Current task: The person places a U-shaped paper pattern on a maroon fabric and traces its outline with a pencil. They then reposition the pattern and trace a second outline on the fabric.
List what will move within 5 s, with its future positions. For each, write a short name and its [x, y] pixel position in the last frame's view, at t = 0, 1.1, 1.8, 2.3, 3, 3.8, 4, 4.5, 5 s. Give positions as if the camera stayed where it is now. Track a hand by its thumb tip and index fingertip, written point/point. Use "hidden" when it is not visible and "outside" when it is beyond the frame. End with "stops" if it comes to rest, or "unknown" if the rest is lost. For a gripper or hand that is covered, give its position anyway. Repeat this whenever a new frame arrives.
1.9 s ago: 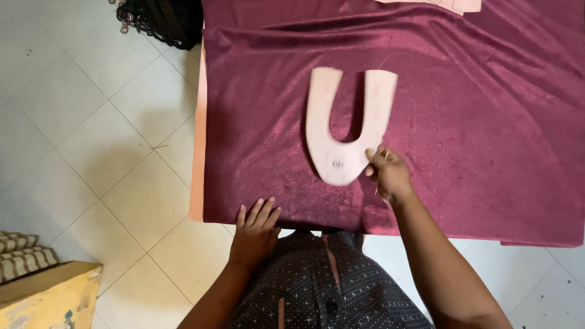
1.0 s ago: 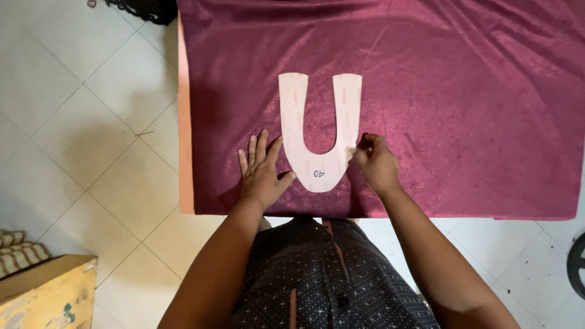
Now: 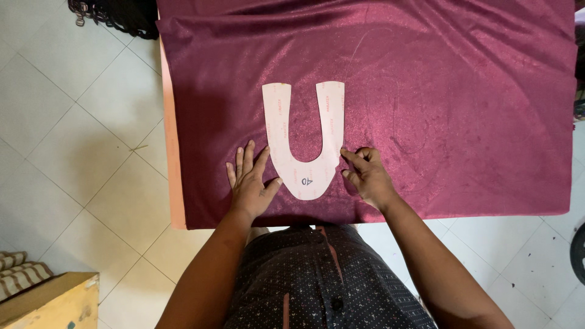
left hand: [283, 180]/[268, 145] [282, 173]/[276, 145] [297, 161]/[289, 136] [252, 178]/[244, 155] [276, 187]/[278, 170] [279, 169]/[282, 152] [279, 169]/[281, 152] [290, 172]/[279, 149] [287, 173]/[277, 148]
right hand: [337, 173]/[338, 147] [350, 167]/[343, 147] [342, 162]/[359, 137] [332, 170]/[350, 144] [334, 170]/[352, 145] [343, 164]/[350, 146] [349, 164]/[349, 147] stops

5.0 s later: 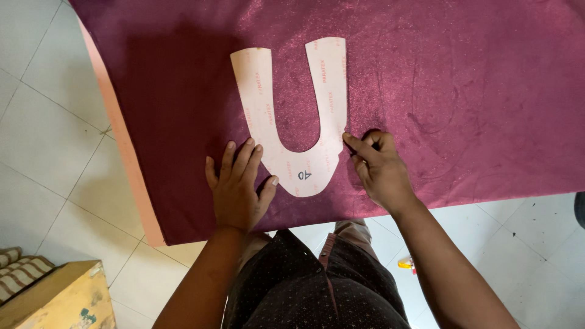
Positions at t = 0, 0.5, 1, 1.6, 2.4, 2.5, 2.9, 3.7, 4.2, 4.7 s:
U-shaped pink paper pattern: [300, 161] [300, 161] [300, 161] [300, 161] [298, 157] [298, 156] [298, 152] [313, 138] stops
left hand: [275, 179]/[259, 148] [273, 179]/[257, 149] [278, 180]/[261, 145] [279, 194]/[264, 161] [282, 184]/[259, 146] [282, 183]/[255, 145] [281, 187]/[260, 149] [281, 187]/[260, 151] [262, 188]/[250, 157] [230, 187]/[212, 162]
right hand: [355, 159]/[347, 139] [358, 159]/[350, 137] [397, 148]/[400, 130] [405, 167]/[414, 145] [343, 168]/[353, 128] [341, 166]/[353, 124] [336, 161]/[350, 122] [332, 162]/[347, 109] stops

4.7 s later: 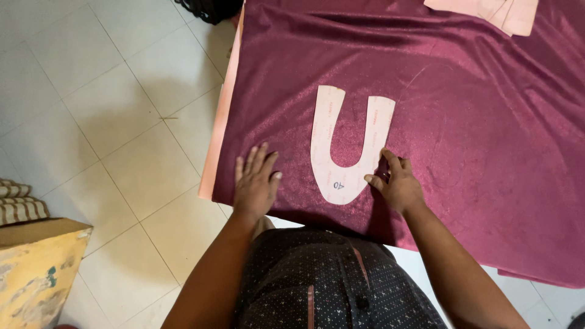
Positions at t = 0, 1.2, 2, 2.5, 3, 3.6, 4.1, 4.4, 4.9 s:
U-shaped pink paper pattern: [342, 174] [342, 174] [342, 174] [357, 146] [353, 143] [353, 138] stops
thin pencil: hidden [476, 102] hidden hidden hidden hidden hidden [434, 159] [433, 158]
maroon fabric: [411, 123] [406, 102] [395, 129] stops
left hand: [283, 167]/[277, 145] [320, 63]/[319, 41] [321, 129]/[321, 100] [312, 120]/[316, 104] [323, 126]/[322, 104] [321, 131]/[321, 105] [318, 132]/[316, 103] stops
right hand: [361, 176]/[384, 147] [423, 74]/[440, 59] [413, 103]/[429, 98] [366, 150]/[395, 130] [371, 147]/[394, 131] [394, 169]/[397, 160] [388, 175]/[392, 166] [386, 151]/[388, 138] [388, 150]/[387, 138]

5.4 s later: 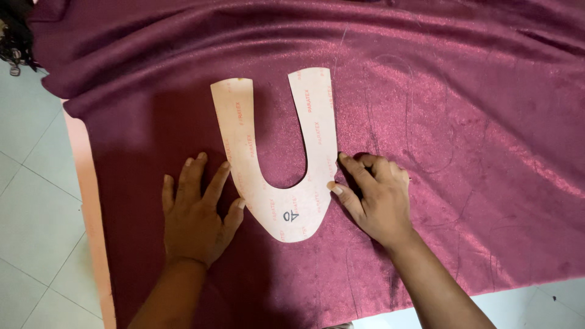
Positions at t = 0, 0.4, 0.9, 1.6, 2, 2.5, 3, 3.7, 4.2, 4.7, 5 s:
U-shaped pink paper pattern: [287, 198] [285, 197] [278, 197] [257, 200] [233, 190] stops
thin pencil: [409, 179] [407, 177] hidden hidden hidden [277, 161] [252, 195] [235, 133] [229, 105] [222, 79] [223, 75]
left hand: [242, 203]/[224, 163] [242, 201]/[223, 163] [239, 199]/[226, 164] [244, 194]/[228, 157] [270, 195]/[262, 162] [297, 189]/[279, 162] [328, 197]/[319, 179] [301, 183]/[281, 159] [289, 172]/[274, 146] [267, 167]/[250, 111] [262, 170]/[255, 110]
right hand: [332, 188]/[340, 159] [324, 186]/[338, 146] [324, 184]/[339, 146] [328, 177]/[341, 142] [330, 174]/[344, 137] [277, 137]/[276, 141] [264, 197]/[253, 195] [248, 133]/[243, 131] [233, 108]/[233, 105] [223, 77]/[226, 70] [224, 71]/[226, 65]

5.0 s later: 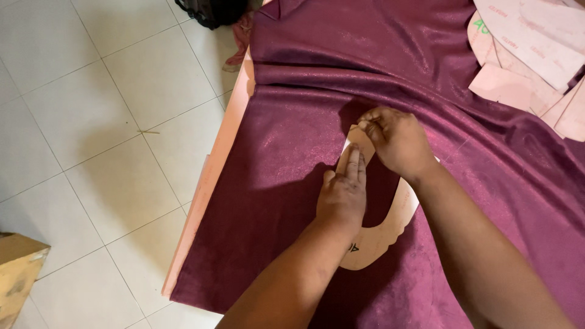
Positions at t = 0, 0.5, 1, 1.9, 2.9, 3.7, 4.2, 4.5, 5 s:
thin pencil: [360, 125] [369, 126] [384, 133] [369, 186] [371, 181] [360, 226] [392, 230] [401, 210] [396, 229]
left hand: [337, 201]/[356, 155] [334, 190]/[358, 148] [340, 191]/[356, 149] [329, 192]/[357, 146] [339, 215]/[359, 148] [330, 195]/[358, 146] [342, 220]/[361, 147] [344, 220]/[361, 147] [339, 218]/[360, 148]
right hand: [363, 124]/[366, 119] [371, 129]/[375, 124] [377, 136]/[380, 131] [370, 189]/[367, 183] [376, 191]/[377, 188] [369, 237]/[367, 230] [395, 238]/[398, 234] [407, 218]/[408, 219] [399, 234]/[402, 234]

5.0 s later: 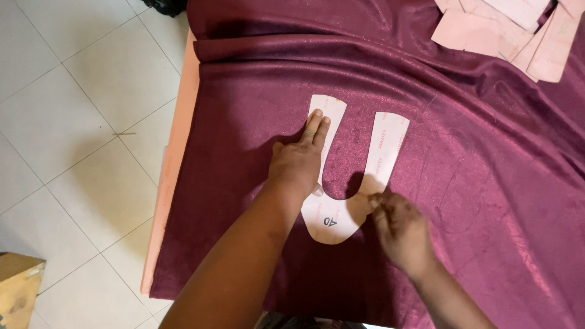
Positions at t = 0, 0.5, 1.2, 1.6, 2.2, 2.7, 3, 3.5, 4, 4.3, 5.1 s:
thin pencil: [370, 196] hidden hidden hidden hidden [340, 145] [341, 203] [368, 191] [379, 150] [377, 142] [385, 112]
left hand: [310, 192]/[324, 116] [311, 194]/[322, 117] [312, 191]/[324, 116] [311, 192]/[323, 117] [312, 197]/[322, 117] [310, 194]/[323, 117] [308, 186]/[321, 119] [311, 195]/[322, 119] [320, 164]/[332, 120] [325, 185]/[358, 139] [321, 177]/[372, 138]
right hand: [374, 201]/[377, 200] [332, 157]/[335, 152] [345, 151]/[348, 148] [346, 152]/[347, 146] [348, 128]/[353, 122] [346, 153]/[346, 149] [345, 214]/[342, 206] [380, 200]/[378, 197] [384, 157]/[385, 151] [385, 143]/[387, 137] [393, 113]/[395, 110]

